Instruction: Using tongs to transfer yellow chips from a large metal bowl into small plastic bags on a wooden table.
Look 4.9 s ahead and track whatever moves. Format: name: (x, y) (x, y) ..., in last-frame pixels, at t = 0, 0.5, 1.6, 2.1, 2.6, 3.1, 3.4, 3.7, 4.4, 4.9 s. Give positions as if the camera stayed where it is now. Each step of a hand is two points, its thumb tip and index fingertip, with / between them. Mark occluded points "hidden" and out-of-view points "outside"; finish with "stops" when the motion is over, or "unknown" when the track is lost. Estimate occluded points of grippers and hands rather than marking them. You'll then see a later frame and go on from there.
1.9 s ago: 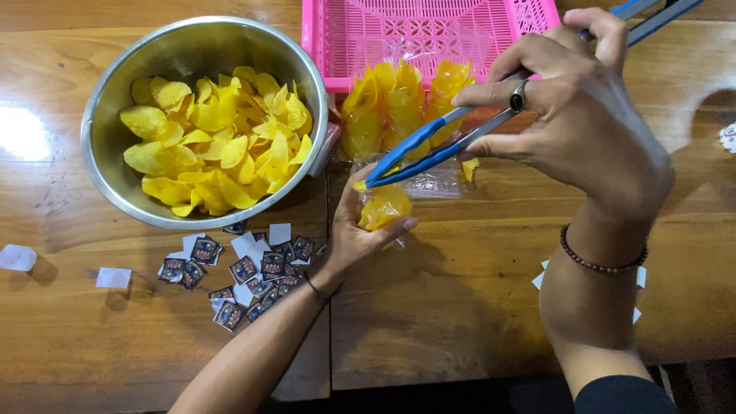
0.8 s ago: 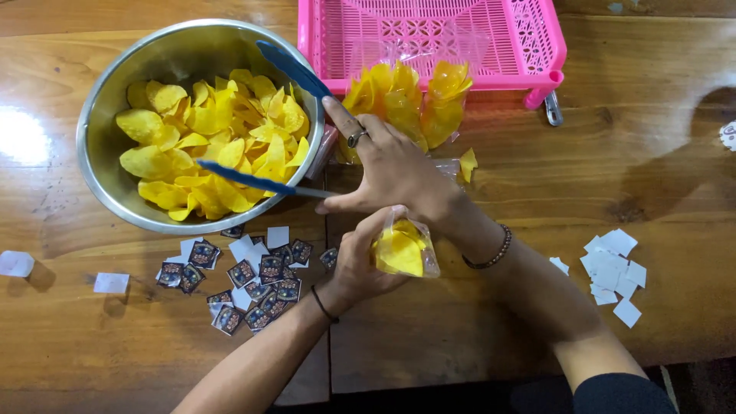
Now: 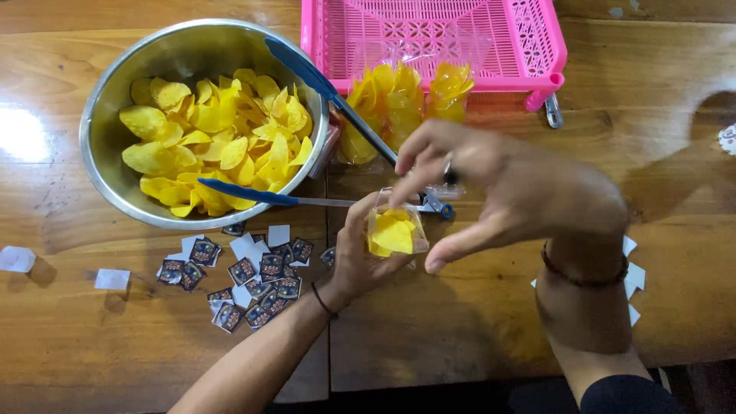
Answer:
clear plastic bag of chips: (394, 230) (392, 225) (445, 175) (511, 94) (492, 99) (502, 107) (502, 105) (508, 109) (502, 107) (502, 107)
left hand: (415, 252)/(384, 196) (419, 247)/(384, 194) (428, 248)/(398, 184) (424, 243)/(412, 196) (424, 243)/(416, 202) (423, 241)/(423, 228) (423, 241)/(423, 230) (424, 241)/(423, 230) (424, 241)/(423, 232) (408, 234)/(412, 236)
right hand: (426, 257)/(401, 209) (420, 238)/(423, 232) (499, 100)/(511, 102) (542, 48)/(543, 49) (527, 47)/(529, 38) (523, 74)/(528, 35) (533, 62)/(529, 31) (531, 51)/(521, 25) (524, 40)/(525, 21) (380, 229)/(377, 104)

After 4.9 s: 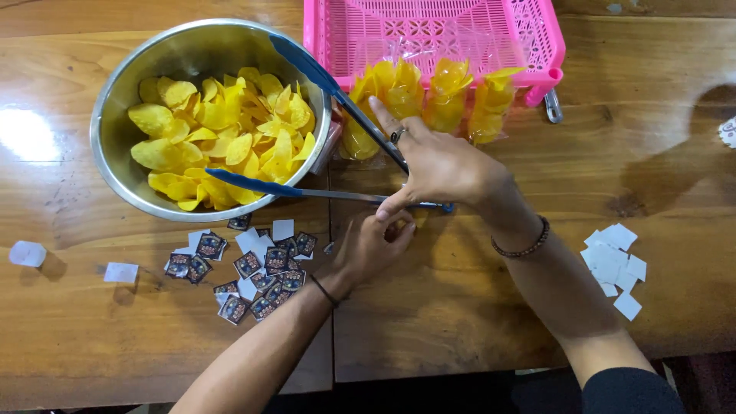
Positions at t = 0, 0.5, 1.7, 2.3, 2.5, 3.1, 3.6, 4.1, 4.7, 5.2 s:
blue-tipped metal tongs: (348, 159) (348, 147) (405, 92) (391, 126) (395, 126) (400, 116) (389, 139) (408, 104) (421, 84) (458, 67)
small clear plastic bag: hidden hidden (378, 156) (385, 176) (384, 182) (409, 222) (398, 236) (398, 220) (405, 187) (414, 175)
left hand: (408, 227)/(411, 229) (415, 225)/(406, 217) (366, 181)/(370, 170) (375, 185)/(367, 150) (408, 207)/(401, 190) (393, 194)/(399, 192) (391, 194)/(409, 178) (396, 192)/(394, 193) (395, 195)/(391, 202) (388, 194)/(382, 215)
right hand: (379, 220)/(375, 98) (352, 208)/(356, 104) (396, 170)/(413, 137) (398, 178)/(400, 166) (400, 178)/(402, 167) (401, 187)/(405, 163) (398, 206)/(395, 180) (400, 175)/(401, 157) (402, 148)/(424, 137) (418, 129)/(439, 117)

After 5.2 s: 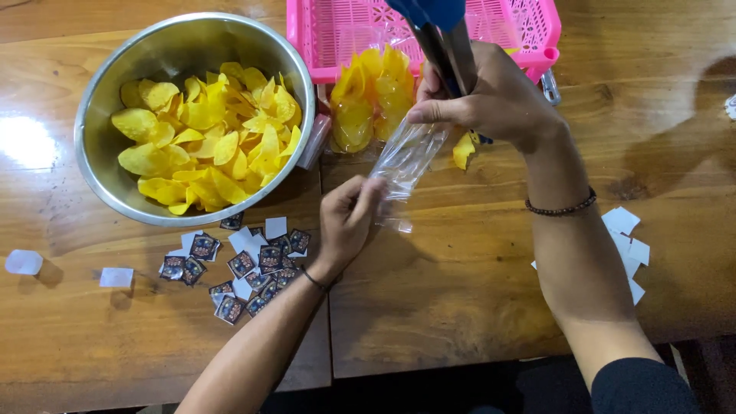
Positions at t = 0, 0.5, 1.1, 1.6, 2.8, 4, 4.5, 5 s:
blue-tipped metal tongs: (444, 48) (376, 104) (507, 84) (539, 115) (475, 179) (447, 181) (493, 162) (535, 134)
small clear plastic bag: (405, 164) (375, 189) (366, 166) (367, 166) (357, 191) (364, 189) (371, 173) (376, 169)
left hand: (380, 186)/(375, 207) (401, 200)/(359, 150) (380, 180)/(341, 145) (372, 177)/(341, 145) (397, 204)/(371, 157) (388, 191)/(375, 155) (354, 184)/(356, 146) (358, 175)/(345, 146)
right hand: (406, 117)/(427, 103) (365, 157)/(387, 143) (501, 112)/(491, 70) (516, 142)/(507, 112) (392, 207)/(406, 167) (407, 208)/(392, 133) (477, 195)/(464, 139) (533, 150)/(522, 107)

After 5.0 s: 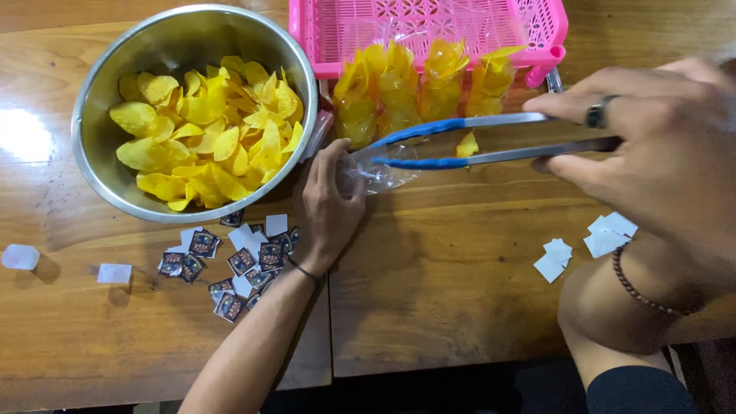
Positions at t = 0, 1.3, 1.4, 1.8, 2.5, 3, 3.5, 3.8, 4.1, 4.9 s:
blue-tipped metal tongs: (541, 133) (313, 80) (318, 78) (360, 63) (452, 65) (447, 83) (402, 75) (333, 89) (297, 104) (456, 48)
small clear plastic bag: (377, 167) (372, 186) (372, 183) (349, 167) (336, 169) (337, 174) (347, 165) (340, 174) stops
yellow chip: hidden (221, 70) (223, 65) (236, 41) (326, 97) (324, 132) (350, 190) (353, 189) (353, 188) (340, 188)
yellow chip: hidden hidden hidden hidden hidden hidden hidden hidden (200, 177) (237, 63)
left hand: (358, 173)/(346, 143) (366, 176)/(353, 152) (367, 173)/(349, 151) (372, 173)/(340, 146) (372, 175)/(337, 143) (370, 175)/(334, 141) (373, 175)/(345, 146) (374, 173)/(355, 160) (371, 175)/(346, 153) (368, 170)/(333, 145)
right hand: (538, 150)/(528, 106) (291, 101)/(318, 79) (300, 101)/(328, 83) (361, 99)/(363, 31) (464, 104)/(460, 26) (460, 119)/(446, 42) (418, 120)/(400, 31) (313, 119)/(293, 78) (279, 137)/(260, 100) (439, 77)/(436, 23)

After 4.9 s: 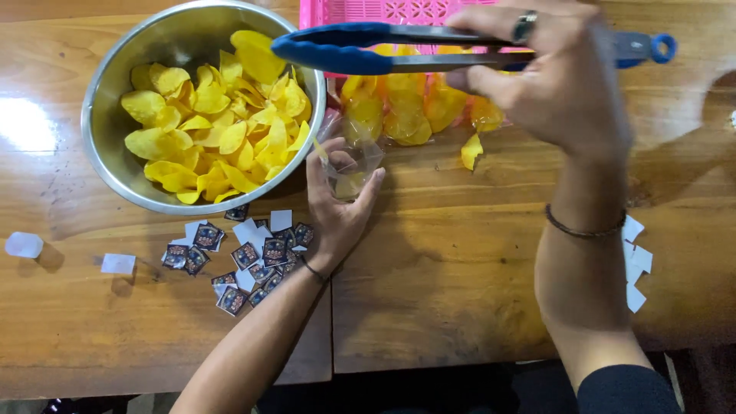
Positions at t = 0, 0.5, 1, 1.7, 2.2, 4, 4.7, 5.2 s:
blue-tipped metal tongs: (471, 49) (535, 102) (549, 126) (500, 79) (354, 68) hidden hidden hidden
yellow chip: (258, 55) (333, 109) (347, 137) (349, 185) (349, 185) hidden hidden hidden
left hand: (377, 168)/(343, 142) (377, 168)/(339, 146) (379, 170)/(334, 138) (376, 168)/(342, 144) (372, 168)/(340, 143) (376, 170)/(341, 141) (380, 174)/(346, 148) (390, 175)/(350, 143)
right hand: (453, 77)/(453, 23) (537, 118)/(550, 63) (537, 147)/(547, 93) (460, 132)/(499, 3) (330, 95)/(349, 66) unknown

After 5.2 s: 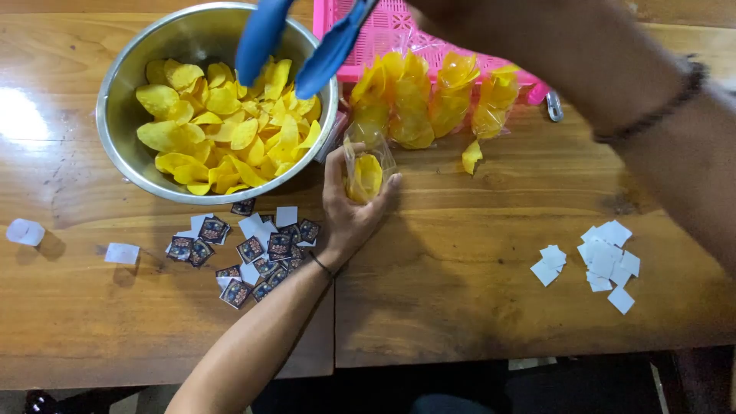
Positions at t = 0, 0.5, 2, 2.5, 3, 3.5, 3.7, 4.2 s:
blue-tipped metal tongs: hidden (223, 60) (426, 20) (427, 35) (427, 66) (436, 88) (430, 95) (398, 52)
small clear plastic bag: (368, 164) (367, 170) (359, 174) (360, 176) (356, 181) stops
yellow chip: (368, 175) (370, 177) (358, 188) hidden hidden hidden hidden hidden
yellow chip: hidden hidden (347, 104) (351, 123) (361, 163) (368, 172) (369, 182) (352, 189)
left hand: (398, 178)/(362, 145) (394, 180)/(364, 161) (395, 179)/(358, 165) (393, 185)/(350, 153) (390, 186)/(356, 156) (391, 187)/(353, 157) (391, 189)/(355, 158) (396, 194)/(350, 153)

